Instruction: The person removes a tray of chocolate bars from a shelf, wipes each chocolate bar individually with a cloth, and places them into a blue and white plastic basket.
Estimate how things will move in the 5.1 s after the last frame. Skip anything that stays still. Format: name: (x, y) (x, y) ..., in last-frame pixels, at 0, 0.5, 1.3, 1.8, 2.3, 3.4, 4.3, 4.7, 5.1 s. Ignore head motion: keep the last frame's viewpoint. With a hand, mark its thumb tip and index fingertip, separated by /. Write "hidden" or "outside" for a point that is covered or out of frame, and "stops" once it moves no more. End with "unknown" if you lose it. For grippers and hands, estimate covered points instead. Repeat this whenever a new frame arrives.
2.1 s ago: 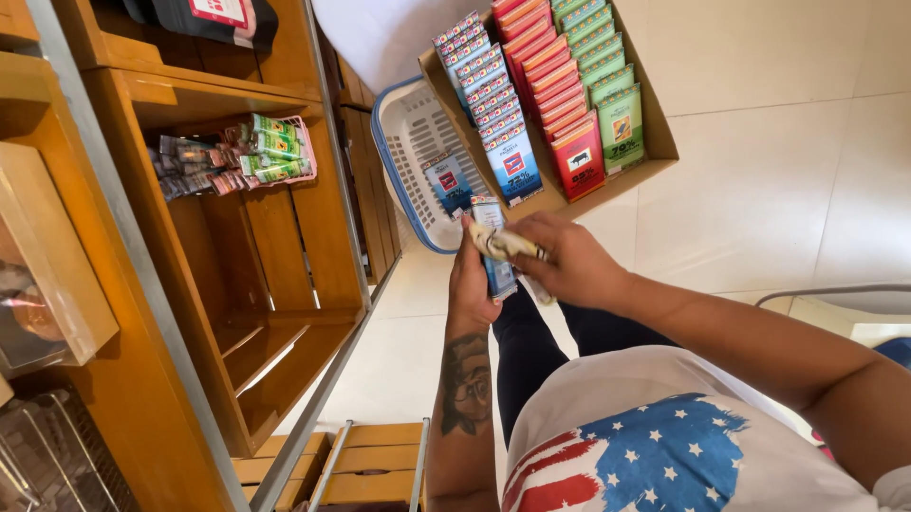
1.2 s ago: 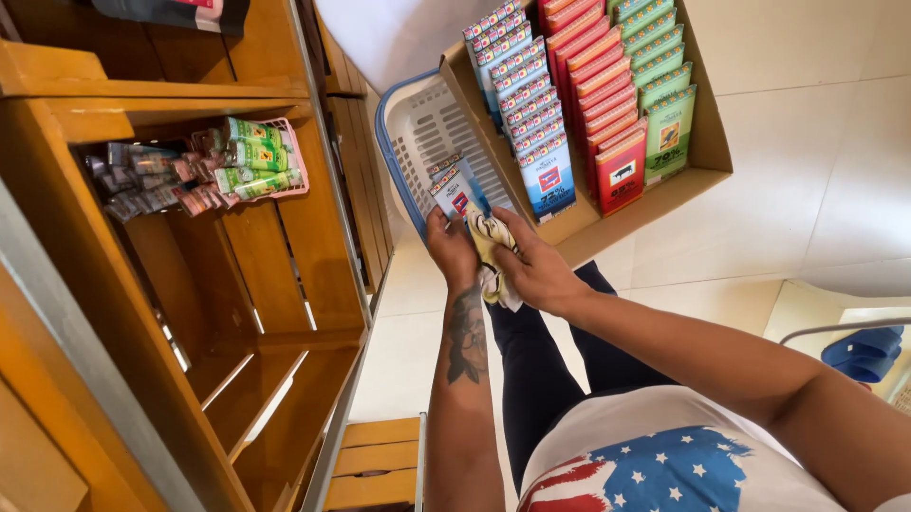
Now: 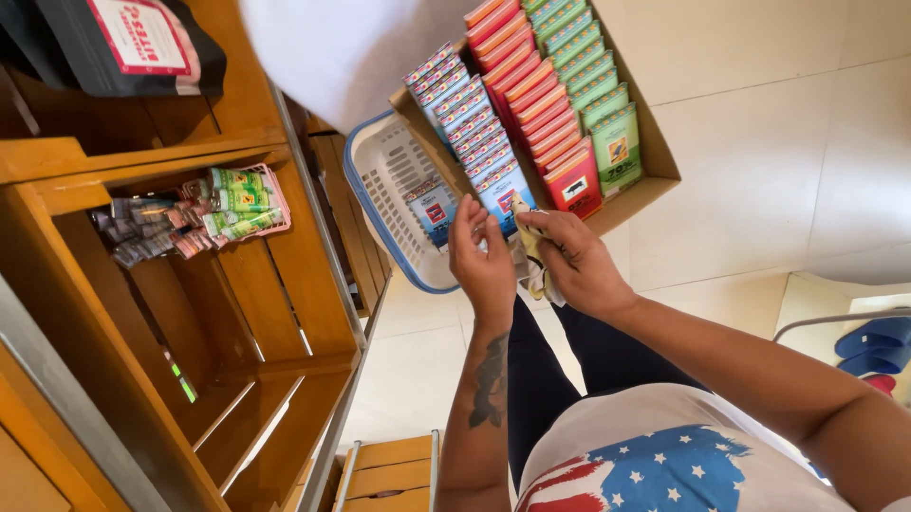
yellow and white patterned cloth: (532, 253) (541, 197) (533, 197) (527, 209) (524, 213) (519, 269) (500, 323) (506, 304) (511, 299)
blue chocolate bar: (508, 199) (497, 193) (511, 185) (501, 218) (504, 236) (510, 277) (479, 283) (489, 290) (491, 295)
left hand: (492, 217)/(468, 195) (511, 204)/(463, 194) (515, 205)/(497, 191) (476, 216)/(471, 199) (484, 239)/(477, 217) (443, 268)/(498, 231) (412, 275)/(480, 245) (426, 279)/(490, 253) (430, 287)/(483, 253)
right hand: (541, 245)/(520, 215) (546, 210)/(547, 184) (531, 211)/(520, 188) (538, 221)/(527, 195) (536, 234)/(528, 207) (536, 289)/(519, 260) (530, 335)/(506, 312) (528, 316)/(506, 294) (534, 313)/(512, 289)

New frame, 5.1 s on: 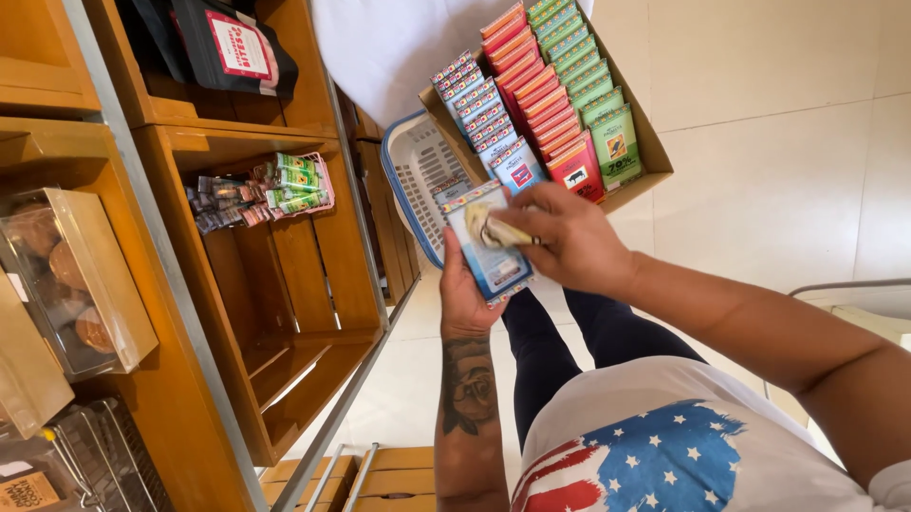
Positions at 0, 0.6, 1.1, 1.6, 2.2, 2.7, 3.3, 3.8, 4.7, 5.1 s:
yellow and white patterned cloth: (498, 229) (472, 234) (473, 230) (495, 262) (485, 271) (530, 244) (528, 230) (524, 209) (551, 205) (565, 205)
blue chocolate bar: (488, 242) (492, 257) (494, 262) (457, 242) (472, 243) (478, 241) (455, 228) (466, 210) (447, 201) (447, 201)
left hand: (439, 229)/(483, 207) (499, 266)/(489, 236) (504, 265)/(493, 238) (414, 240)/(443, 215) (407, 234)/(480, 219) (463, 246)/(448, 223) (455, 242)/(439, 231) (462, 220)/(448, 213) (506, 181)/(487, 154) (511, 194)/(498, 180)
right hand: (517, 243)/(498, 219) (496, 246)/(469, 220) (495, 242)/(471, 212) (520, 269)/(497, 248) (504, 281)/(480, 260) (502, 259)/(501, 229) (510, 226)/(514, 214) (508, 207)/(509, 195) (533, 200)/(538, 188) (545, 200)/(548, 184)

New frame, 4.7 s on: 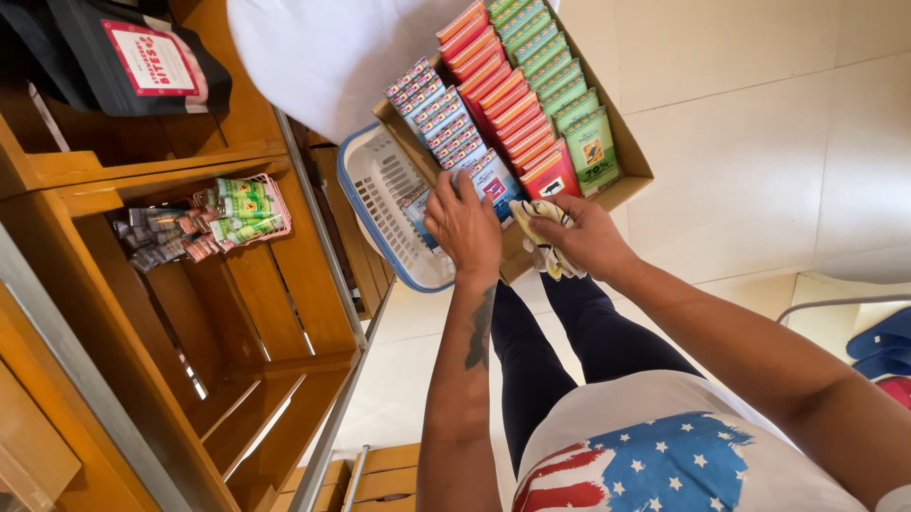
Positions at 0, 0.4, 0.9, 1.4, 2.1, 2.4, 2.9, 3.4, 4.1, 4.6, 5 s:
yellow and white patterned cloth: (542, 230) (558, 232) (512, 265) (501, 266) (486, 243) (495, 293) (546, 241) (494, 314) (491, 355) (494, 341) (549, 311)
blue chocolate bar: (492, 186) (505, 208) (471, 252) (481, 273) (489, 286) (459, 275) (463, 276) (485, 329) (450, 317) (454, 315) (490, 298)
left hand: (488, 199)/(465, 171) (494, 214)/(479, 201) (439, 241)/(431, 224) (462, 270)/(445, 241) (475, 294)/(445, 250) (424, 282)/(416, 250) (416, 281)/(409, 249) (412, 299)/(458, 237) (373, 305)/(417, 236) (373, 296)/(422, 237) (462, 279)/(420, 241)
right hand: (521, 226)/(526, 210) (535, 228)/(537, 207) (515, 286)/(501, 248) (521, 281)/(502, 255) (507, 261)/(485, 231) (518, 305)/(494, 281) (541, 259)/(535, 220) (510, 328)/(480, 300) (515, 361)/(488, 342) (515, 354)/(490, 324) (520, 333)/(503, 281)

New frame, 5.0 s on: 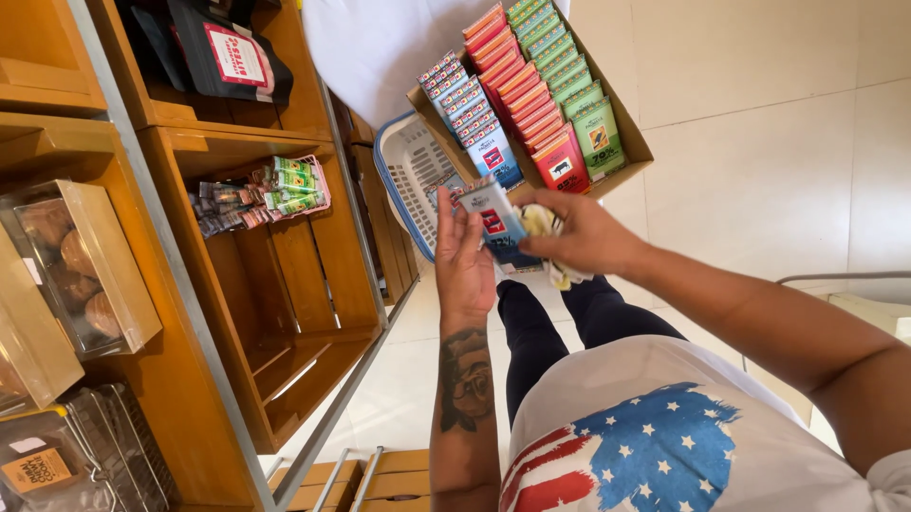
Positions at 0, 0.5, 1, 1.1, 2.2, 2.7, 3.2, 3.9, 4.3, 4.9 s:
yellow and white patterned cloth: (545, 235) (514, 206) (506, 194) (502, 206) (513, 201) (532, 190) (546, 173) (545, 161) (526, 190) (507, 174)
blue chocolate bar: (497, 226) (492, 213) (493, 217) (483, 214) (463, 210) (443, 206) stops
blue chocolate bar: (494, 158) (494, 158) (494, 158) (494, 158) (494, 158) (494, 158) (487, 162) (495, 172) (485, 192) (494, 210)
left hand: (475, 215)/(441, 189) (493, 233)/(472, 206) (497, 237)/(471, 206) (484, 234)/(459, 206) (456, 222)/(442, 213) (460, 188)/(443, 175) (482, 173)/(448, 158) (489, 180)/(484, 169) (470, 199)/(465, 184) (506, 232)/(483, 195)
right hand: (520, 251)/(508, 211) (524, 226)/(502, 197) (519, 218)/(498, 187) (518, 229)/(492, 203) (506, 211)/(502, 188) (525, 196)/(522, 173) (543, 180)/(541, 155) (541, 172)/(534, 139) (536, 209)/(521, 177) (518, 200)/(501, 168)

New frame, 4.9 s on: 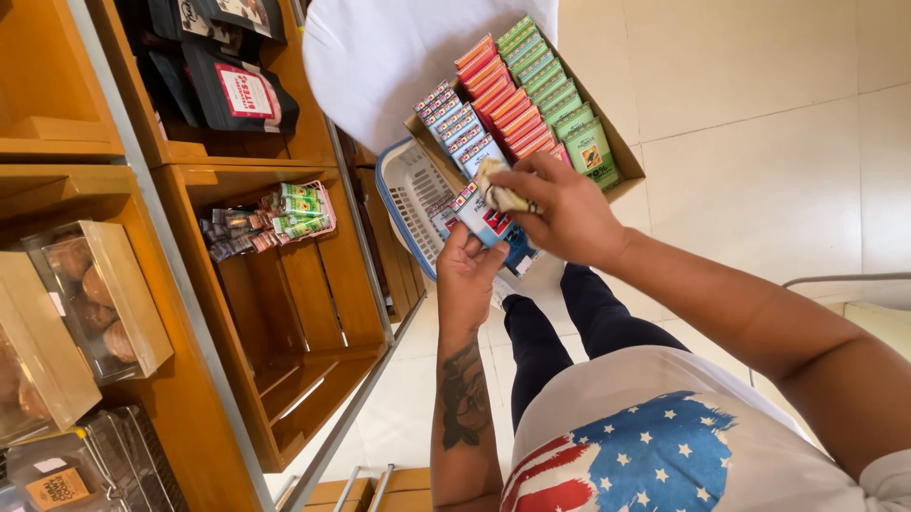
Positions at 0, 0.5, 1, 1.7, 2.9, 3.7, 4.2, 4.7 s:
yellow and white patterned cloth: (501, 189) (485, 197) (509, 195) (503, 266) (511, 261) (492, 214) (486, 213) (500, 236)
blue chocolate bar: (492, 223) (487, 229) (492, 225) (474, 238) (476, 242) (493, 243) (476, 240) (450, 231)
left hand: (504, 245)/(480, 210) (501, 243)/(480, 210) (480, 237)/(476, 212) (420, 230)/(453, 188) (457, 228)/(441, 201) (500, 257)/(475, 233) (485, 253)/(458, 230) (450, 245)/(432, 236)
right hand: (513, 214)/(495, 184) (500, 215)/(474, 183) (522, 221)/(502, 187) (508, 284)/(480, 254) (504, 291)/(489, 237) (512, 230)/(483, 213) (505, 234)/(478, 207) (503, 249)/(488, 224)

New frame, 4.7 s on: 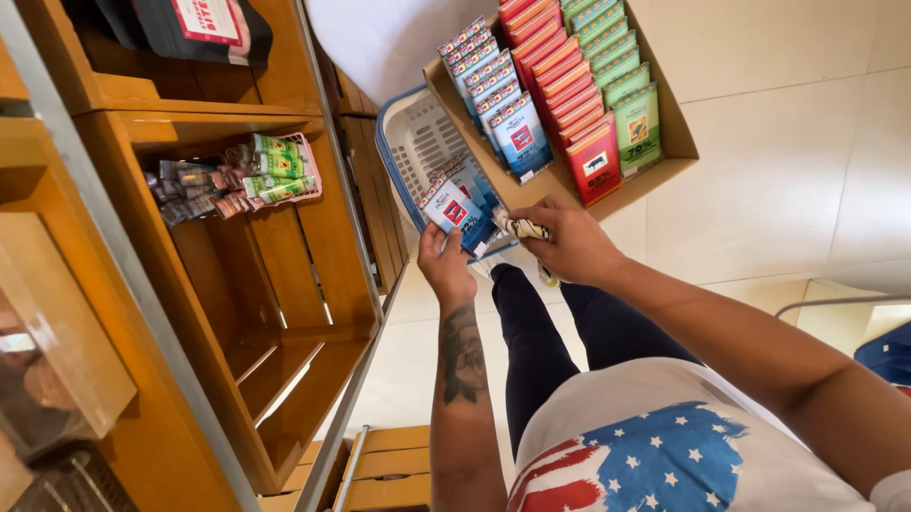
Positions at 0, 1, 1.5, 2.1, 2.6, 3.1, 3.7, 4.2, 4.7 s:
yellow and white patterned cloth: (524, 230) (527, 222) (529, 211) (563, 163) (542, 174) (536, 169) (546, 178) (565, 166) (552, 223)
blue chocolate bar: (458, 215) (466, 195) stops
blue chocolate bar: (521, 138) (521, 138) (521, 138) (524, 143) (520, 137) (519, 132) (514, 143) (543, 185) (530, 189)
left hand: (456, 228)/(433, 216) (471, 218)/(450, 209) (500, 216)/(481, 199) (528, 162)/(488, 150) (516, 161)/(495, 148) (522, 151)/(507, 142) (514, 161)/(499, 147) (548, 213)/(522, 174) (528, 220)/(497, 183)
right hand: (527, 246)/(511, 215) (524, 231)/(512, 202) (526, 223)/(515, 189) (562, 178)/(557, 139) (540, 178)/(533, 132) (535, 177)/(524, 133) (539, 180)/(525, 146) (567, 184)/(555, 149) (559, 243)/(538, 207)

